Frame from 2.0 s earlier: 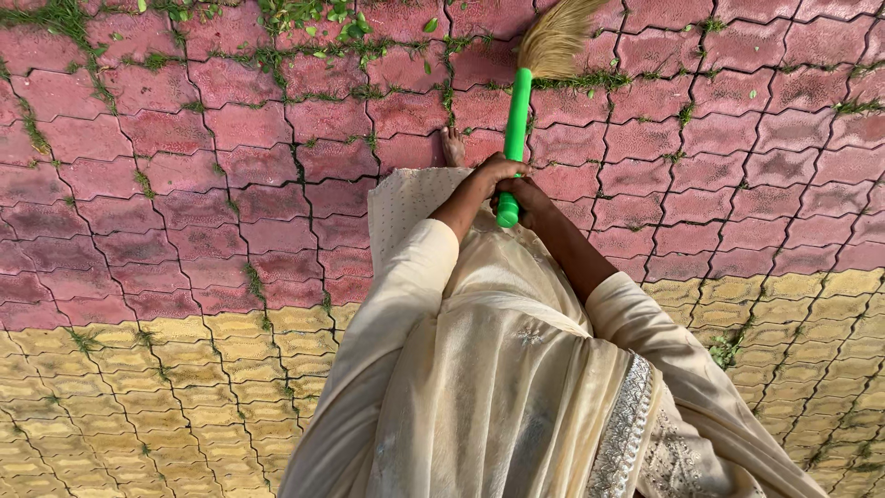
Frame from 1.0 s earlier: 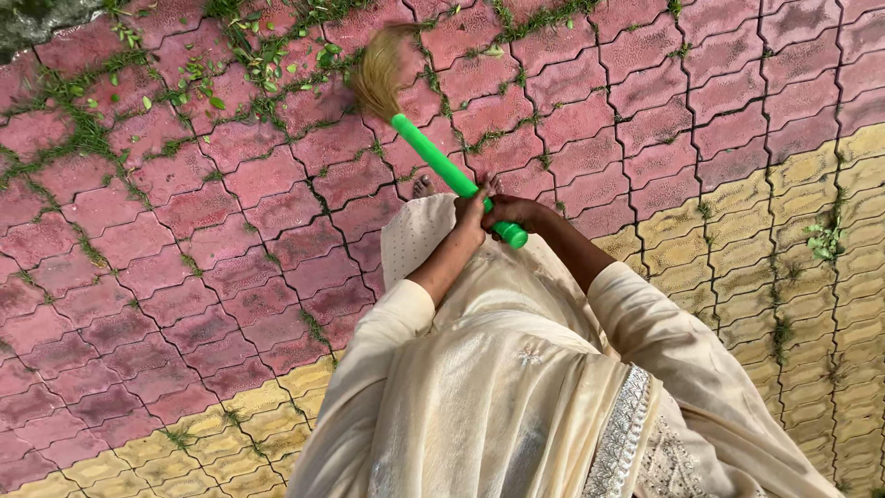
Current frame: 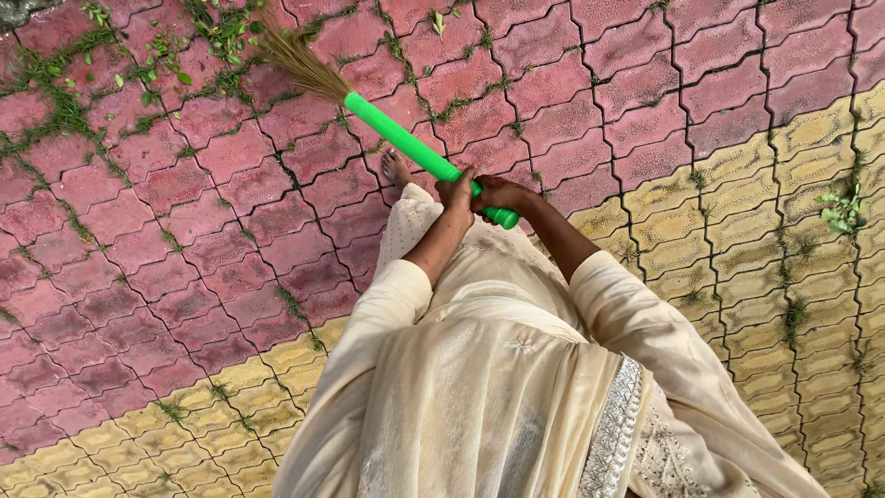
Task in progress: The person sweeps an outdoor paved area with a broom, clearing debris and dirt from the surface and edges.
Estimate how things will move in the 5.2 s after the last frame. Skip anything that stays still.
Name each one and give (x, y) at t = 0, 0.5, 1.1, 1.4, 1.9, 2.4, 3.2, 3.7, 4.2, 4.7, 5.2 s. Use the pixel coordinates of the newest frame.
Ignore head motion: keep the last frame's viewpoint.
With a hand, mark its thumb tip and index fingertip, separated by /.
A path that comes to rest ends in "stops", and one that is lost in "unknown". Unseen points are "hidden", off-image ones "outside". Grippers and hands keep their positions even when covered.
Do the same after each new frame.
grass broom with green handle: (383, 126) (524, 110) (494, 56) (519, 111) (461, 72) (442, 137) (452, 111) (460, 15) outside outside outside
left hand: (471, 168)/(457, 177) (533, 185)/(522, 186) (535, 172)/(508, 160) (527, 191)/(518, 186) (528, 181)/(499, 173) (499, 188)/(486, 179) (494, 181)/(480, 170) (511, 135)/(488, 128) (560, 73)/(523, 78) (632, 39)/(612, 46) (600, 31)/(568, 44)
right hand: (474, 209)/(469, 194) (495, 200)/(494, 195) (511, 205)/(515, 191) (494, 209)/(493, 200) (515, 218)/(514, 201) (488, 227)/(482, 223) (472, 213)/(473, 206) (484, 171)/(489, 159) (549, 106)/(542, 95) (599, 55)/(598, 52) (604, 67)/(593, 51)

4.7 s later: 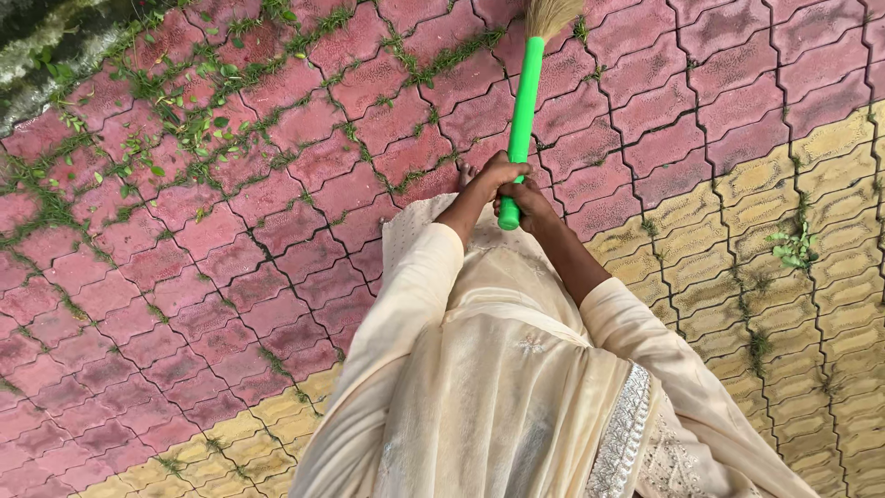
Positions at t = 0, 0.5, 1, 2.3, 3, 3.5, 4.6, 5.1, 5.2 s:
grass broom with green handle: (528, 83) (391, 95) (391, 70) (345, 56) (376, 15) (320, 5) (319, 12) (364, 23) (336, 18)
left hand: (531, 169)/(519, 168) (500, 166)/(477, 171) (473, 113)/(466, 123) (414, 77)/(416, 90) (448, 29)/(450, 46) (430, 13)/(413, 40) outside outside/(453, 14) outside/(435, 11)
right hand: (500, 188)/(502, 182) (498, 208)/(491, 190) (470, 154)/(468, 141) (415, 127)/(414, 123) (446, 75)/(445, 79) (439, 40)/(428, 33) (432, 11)/(424, 4) (457, 38)/(456, 33) (444, 30)/(438, 20)

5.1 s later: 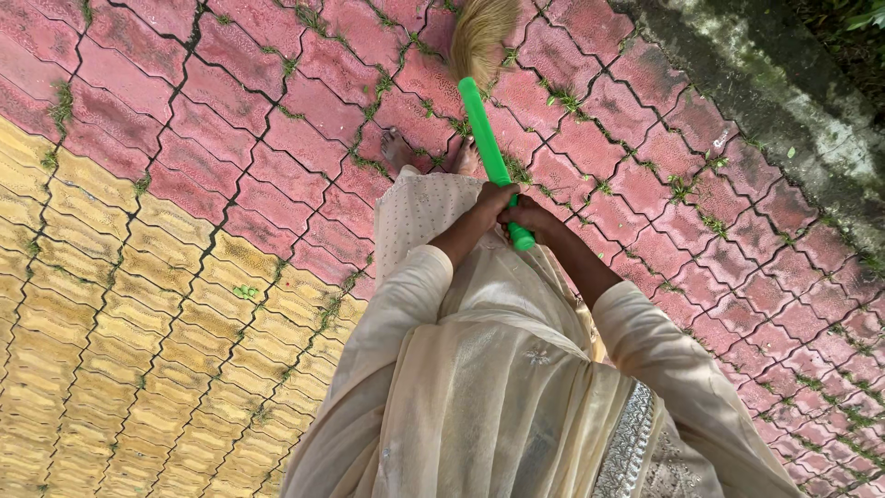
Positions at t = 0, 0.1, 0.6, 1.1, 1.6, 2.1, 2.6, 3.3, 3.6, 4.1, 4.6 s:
grass broom with green handle: (478, 119) (470, 96) (471, 121) (478, 90) (404, 76) (434, 49) outside outside outside outside outside
left hand: (525, 183)/(517, 191) (518, 169)/(513, 178) (515, 185)/(507, 193) (516, 186)/(492, 179) (467, 145)/(455, 149) (486, 130)/(486, 141) (454, 43)/(439, 51) outside outside outside outside
right hand: (499, 217)/(503, 208) (500, 210)/(506, 195) (492, 220)/(493, 209) (493, 229)/(502, 212) (451, 189)/(452, 175) (464, 168)/(468, 170) (440, 106)/(445, 92) (451, 26)/(454, 10) outside/(465, 2) outside outside

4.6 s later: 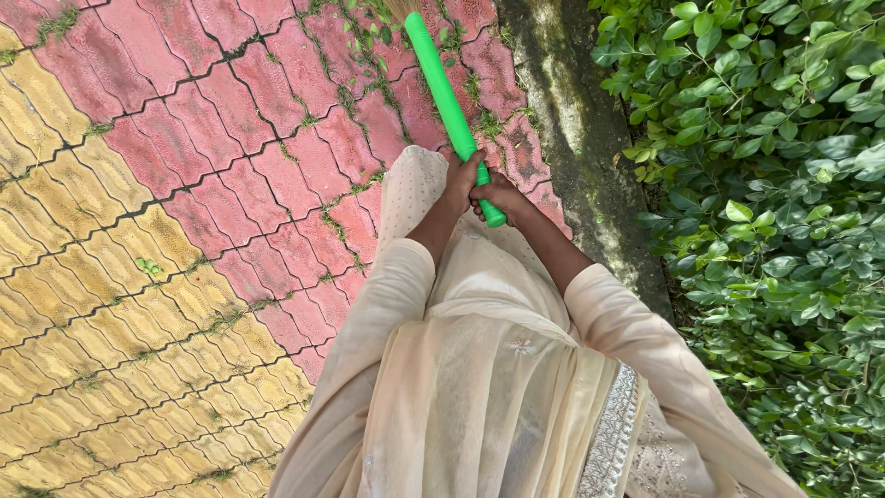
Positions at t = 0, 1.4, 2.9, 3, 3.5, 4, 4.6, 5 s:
grass broom with green handle: (436, 73) outside outside outside outside outside outside outside
left hand: (484, 154)/(476, 159) (474, 38)/(469, 51) outside outside outside outside outside outside
right hand: (473, 195)/(475, 185) (458, 81)/(463, 74) outside outside (519, 10)/(516, 11) outside outside outside

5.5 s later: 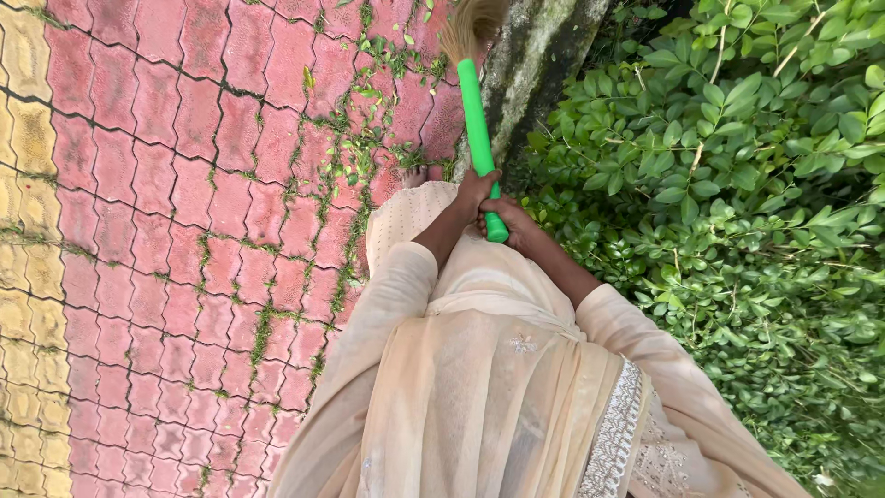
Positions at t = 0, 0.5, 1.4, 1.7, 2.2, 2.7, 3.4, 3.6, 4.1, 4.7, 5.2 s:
grass broom with green handle: (474, 105) (457, 99) (415, 211) (386, 304) (426, 239) (422, 241) (379, 274) (409, 219) (359, 298) (347, 240) (367, 180)
left hand: (500, 168)/(491, 163) (496, 140)/(490, 142) (480, 253)/(458, 253) (463, 287)/(463, 296) (489, 280)/(473, 279) (486, 270)/(473, 268) (449, 277)/(447, 281) (471, 263)/(459, 254) (433, 288)/(428, 299) (416, 283)/(408, 281) (426, 224)/(413, 223)
right hand: (480, 206)/(480, 207) (498, 195)/(498, 188) (470, 291)/(472, 291) (472, 307)/(479, 310) (486, 313)/(490, 312) (473, 302)/(476, 304) (446, 310)/(450, 310) (441, 306)/(444, 305) (438, 317)/(442, 316) (416, 324)/(418, 315) (405, 252)/(407, 255)

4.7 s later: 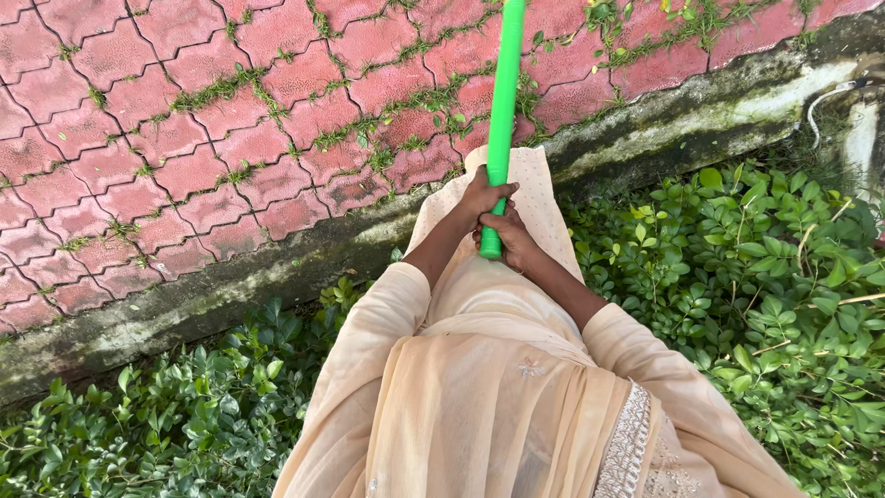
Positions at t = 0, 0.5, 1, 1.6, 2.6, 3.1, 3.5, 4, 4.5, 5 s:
grass broom with green handle: (506, 83) (566, 57) outside (512, 69) (469, 96) (417, 127) (475, 132) (484, 147) (456, 150) (546, 67)
left hand: (515, 185)/(498, 176) (562, 148)/(540, 137) (549, 112)/(523, 117) (487, 184)/(468, 170) (436, 175)/(429, 170) (404, 223)/(392, 215) (439, 193)/(429, 182) (446, 215)/(438, 210) (429, 230)/(420, 228) (481, 157)/(472, 144)
right hand: (481, 218)/(483, 212) (536, 149)/(531, 154) (526, 146)/(529, 147) (443, 196)/(454, 191) (402, 178)/(409, 178) (371, 233)/(372, 234) (391, 197)/(404, 196) (415, 211)/(413, 214) (395, 231)/(397, 230) (429, 152)/(440, 153)

